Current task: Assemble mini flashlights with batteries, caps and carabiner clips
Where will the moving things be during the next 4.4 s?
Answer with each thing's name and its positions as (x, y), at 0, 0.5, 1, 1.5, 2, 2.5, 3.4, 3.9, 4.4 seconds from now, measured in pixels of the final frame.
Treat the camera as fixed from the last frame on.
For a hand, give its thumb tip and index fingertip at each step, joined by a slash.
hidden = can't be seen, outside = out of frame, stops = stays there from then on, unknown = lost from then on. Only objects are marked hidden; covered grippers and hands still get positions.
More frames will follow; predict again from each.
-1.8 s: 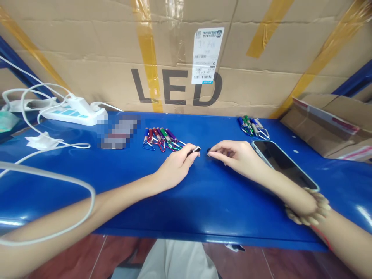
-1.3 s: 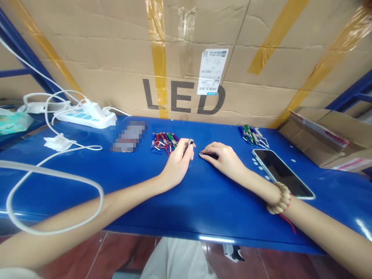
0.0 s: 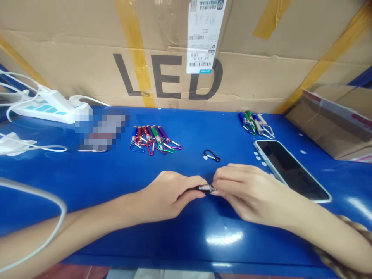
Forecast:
black mini flashlight body: (200, 188) (200, 186) (197, 181) (202, 186) (195, 174) (197, 183) (177, 160) (179, 160) (184, 168)
black carabiner with end cap: (212, 156) (212, 156) (212, 156) (212, 156) (212, 156) (212, 156) (203, 161) (194, 173) (198, 179)
silver button battery: (212, 188) (210, 186) (209, 180) hidden hidden hidden hidden hidden hidden
left hand: (204, 192)/(207, 193) (200, 190)/(202, 193) (200, 185)/(205, 188) (199, 188)/(200, 188) (196, 175)/(204, 174) (199, 185)/(203, 187) (193, 159)/(182, 166) (192, 162)/(182, 169) (194, 169)/(185, 176)
right hand: (217, 187)/(220, 200) (207, 187)/(215, 205) (205, 186)/(214, 201) (201, 188)/(215, 212) (203, 177)/(210, 180) (205, 188)/(214, 191) (209, 164)/(208, 162) (199, 178)/(197, 173) (194, 185)/(194, 180)

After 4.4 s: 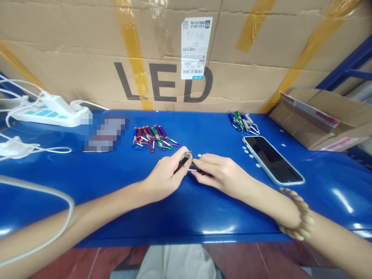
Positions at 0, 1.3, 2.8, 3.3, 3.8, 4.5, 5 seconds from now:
black mini flashlight body: (183, 160) (187, 169) (189, 161) (185, 145) (184, 164) (187, 166) (183, 160)
black carabiner with end cap: (196, 169) (201, 156) (207, 165) (213, 162) stops
left hand: (192, 160)/(185, 167) (191, 172)/(191, 171) (189, 157)/(191, 158) (188, 150)/(190, 144) (190, 164)/(188, 168) (196, 168)/(191, 172) (193, 158)/(186, 166)
right hand: (193, 174)/(193, 171) (201, 159)/(197, 162) (193, 168)/(183, 159) (210, 165)/(206, 155) (207, 148)/(206, 150) (195, 175)/(191, 173) (209, 167)/(208, 167)

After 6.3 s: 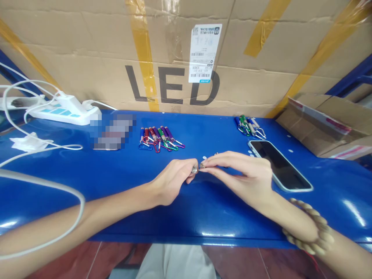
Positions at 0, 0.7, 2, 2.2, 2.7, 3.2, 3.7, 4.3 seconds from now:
black mini flashlight body: (194, 170) hidden (183, 159) (185, 159) (185, 161) (189, 167) (184, 160) (181, 156)
black carabiner with end cap: (220, 164) (220, 164) (204, 162) (205, 160) (203, 164) (206, 167) (205, 164) (204, 170)
left hand: (193, 161)/(188, 180) (193, 156)/(189, 173) (198, 157)/(188, 165) (198, 157)/(189, 166) (197, 159)/(189, 166) (200, 165)/(193, 172) (197, 158)/(187, 165) (204, 164)/(185, 160)
right hand: (206, 169)/(204, 169) (205, 170)/(203, 154) (206, 165)/(197, 157) (208, 161)/(203, 156) (204, 169)/(199, 154) (204, 172)/(200, 171) (204, 169)/(202, 159) (205, 167)/(199, 163)

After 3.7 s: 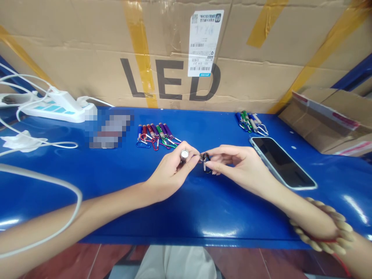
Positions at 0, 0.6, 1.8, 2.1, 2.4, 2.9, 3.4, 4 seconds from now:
black mini flashlight body: (183, 158) (180, 154) (191, 167) (187, 173) (182, 155) (183, 160) hidden hidden
black carabiner with end cap: (206, 162) (205, 168) (201, 174) (203, 170) (205, 161) (207, 148) (202, 153) (202, 155)
left hand: (197, 156)/(187, 163) (204, 162)/(184, 158) (198, 166)/(194, 171) (202, 169)/(192, 177) (201, 159)/(191, 161) (196, 160)/(188, 157) (197, 154)/(192, 167) (199, 157)/(196, 162)
right hand: (205, 167)/(202, 157) (205, 165)/(199, 161) (201, 172)/(192, 180) (202, 176)/(203, 189) (207, 164)/(198, 157) (210, 150)/(203, 145) (206, 162)/(201, 160) (209, 164)/(199, 148)

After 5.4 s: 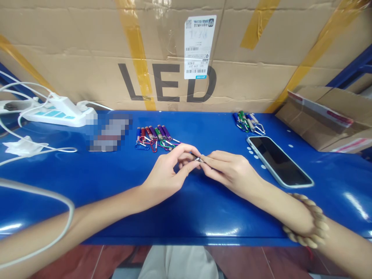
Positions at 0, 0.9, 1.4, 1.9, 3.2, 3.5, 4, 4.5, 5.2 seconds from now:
black mini flashlight body: hidden hidden hidden hidden hidden hidden (185, 152) (189, 160) (197, 171)
black carabiner with end cap: (199, 160) (201, 164) (204, 158) (200, 156) (210, 146) stops
left hand: (197, 162)/(198, 157) (195, 160)/(203, 164) (195, 160)/(204, 163) (200, 162)/(200, 157) (200, 161)/(202, 155) (201, 162)/(205, 164) (192, 156)/(192, 155) (197, 162)/(200, 154) (196, 172)/(207, 172)
right hand: (201, 168)/(197, 167) (200, 169)/(200, 175) (203, 162)/(203, 169) (203, 160)/(200, 156) (211, 144)/(208, 130) (200, 160)/(195, 159) (205, 150)/(204, 151) (205, 156)/(203, 162) (202, 168)/(206, 181)

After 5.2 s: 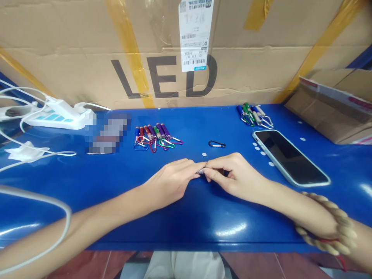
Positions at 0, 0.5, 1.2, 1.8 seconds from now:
black mini flashlight body: (199, 171) (192, 157) (183, 155) (187, 161)
black carabiner with end cap: (217, 144) (217, 144) (196, 165) (195, 171)
left hand: (197, 173)/(209, 172) (194, 159)/(200, 158) (194, 156)/(186, 161) (194, 163)/(188, 169)
right hand: (203, 169)/(208, 182) (209, 152)/(210, 150) (200, 163)/(197, 163) (195, 176)/(198, 171)

